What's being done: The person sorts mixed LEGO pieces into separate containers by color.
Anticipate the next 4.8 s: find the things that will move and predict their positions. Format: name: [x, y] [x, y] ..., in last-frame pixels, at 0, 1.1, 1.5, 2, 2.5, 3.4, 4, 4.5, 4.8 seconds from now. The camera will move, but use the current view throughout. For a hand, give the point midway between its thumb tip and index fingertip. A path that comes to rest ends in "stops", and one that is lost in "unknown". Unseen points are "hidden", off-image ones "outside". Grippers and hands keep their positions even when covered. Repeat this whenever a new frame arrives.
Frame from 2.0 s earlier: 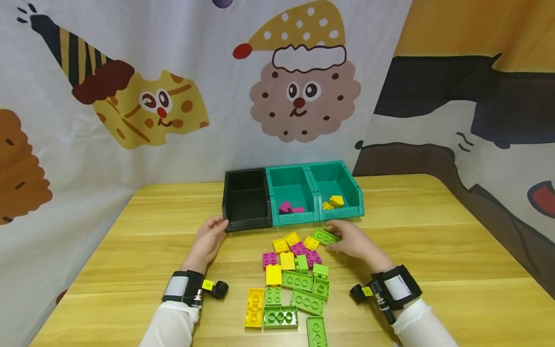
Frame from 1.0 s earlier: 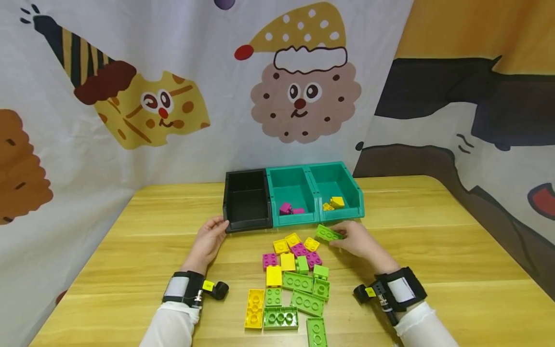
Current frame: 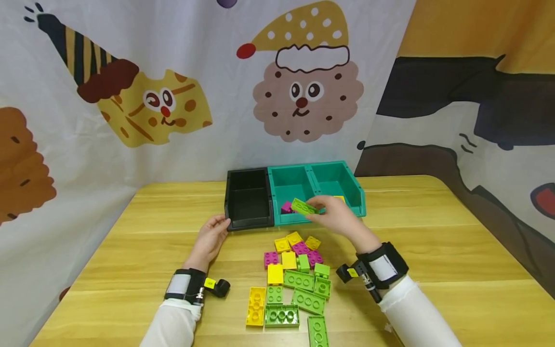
long green LEGO plate: [304, 207] [249, 211] [251, 215] [248, 214] stops
right hand: [309, 210] [256, 215] [252, 218] [252, 218] [246, 225] [274, 214] [310, 228] [317, 237] [317, 242]

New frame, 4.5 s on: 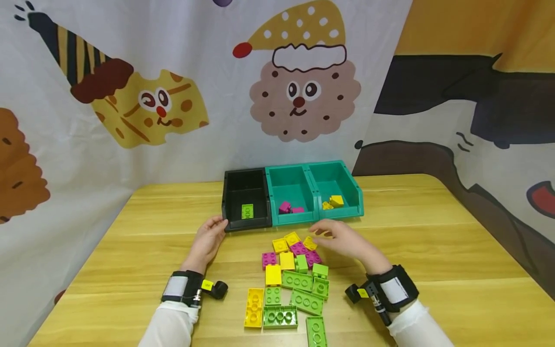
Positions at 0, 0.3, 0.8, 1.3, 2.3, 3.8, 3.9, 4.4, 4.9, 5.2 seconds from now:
small yellow LEGO brick: [310, 243] [310, 243] [311, 244] [314, 243] [316, 242] [330, 203] stops
right hand: [315, 237] [315, 242] [313, 248] [316, 245] [318, 245] [333, 205] [332, 201] stops

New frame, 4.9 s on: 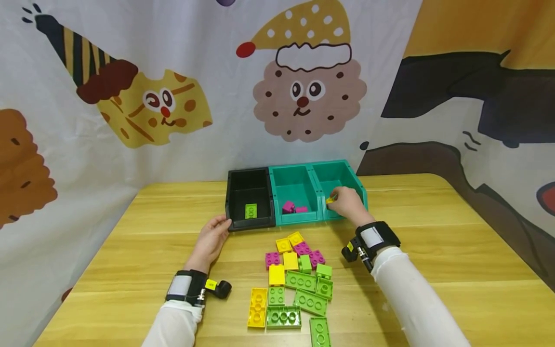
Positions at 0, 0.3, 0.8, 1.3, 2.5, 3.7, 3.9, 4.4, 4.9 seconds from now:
right hand: [333, 201] [334, 201] [338, 200] [343, 205] [321, 261] [325, 277] [326, 277] [332, 273] [332, 267]

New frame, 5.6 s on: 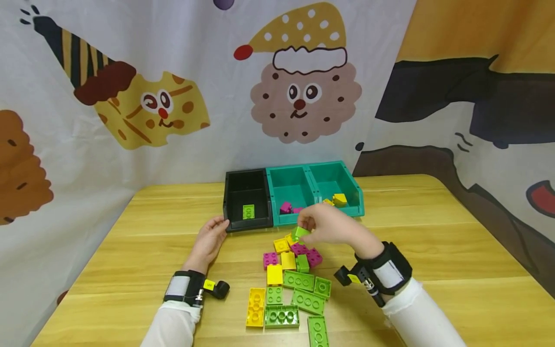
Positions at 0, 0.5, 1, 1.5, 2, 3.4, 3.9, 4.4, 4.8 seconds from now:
small green LEGO brick: [301, 233] [263, 206] [253, 209] hidden hidden [260, 214] stops
right hand: [303, 238] [265, 212] [252, 212] [252, 217] [256, 223] [294, 237] [317, 237] [314, 254] [310, 263]

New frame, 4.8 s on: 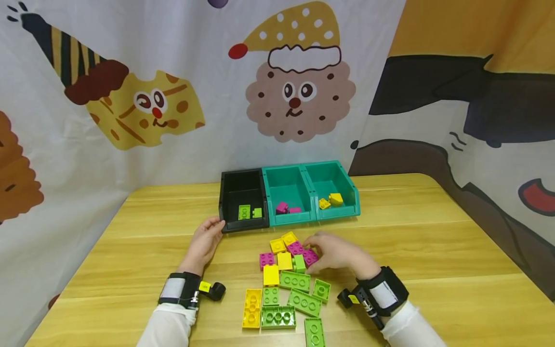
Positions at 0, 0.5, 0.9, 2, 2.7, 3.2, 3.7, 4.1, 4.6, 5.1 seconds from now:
magenta LEGO brick: [310, 257] [310, 257] [310, 257] [312, 250] [297, 209] [287, 193] [286, 203] stops
right hand: [307, 261] [307, 265] [308, 265] [312, 257] [295, 211] [287, 193] [290, 199] [289, 202] [282, 197] [290, 201]

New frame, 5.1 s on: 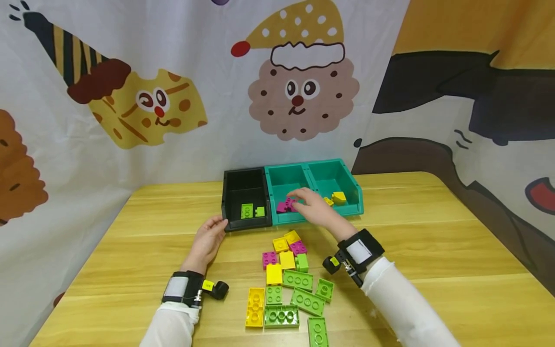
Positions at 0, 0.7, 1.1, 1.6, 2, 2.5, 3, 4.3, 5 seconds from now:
square green LEGO brick: [324, 289] [324, 289] [324, 289] [324, 289] [324, 289] [321, 287] [322, 284] [326, 252] [304, 225]
right hand: [292, 200] [310, 217] [316, 223] [319, 274] [321, 293] [318, 297] [325, 294] [322, 259] [299, 230]

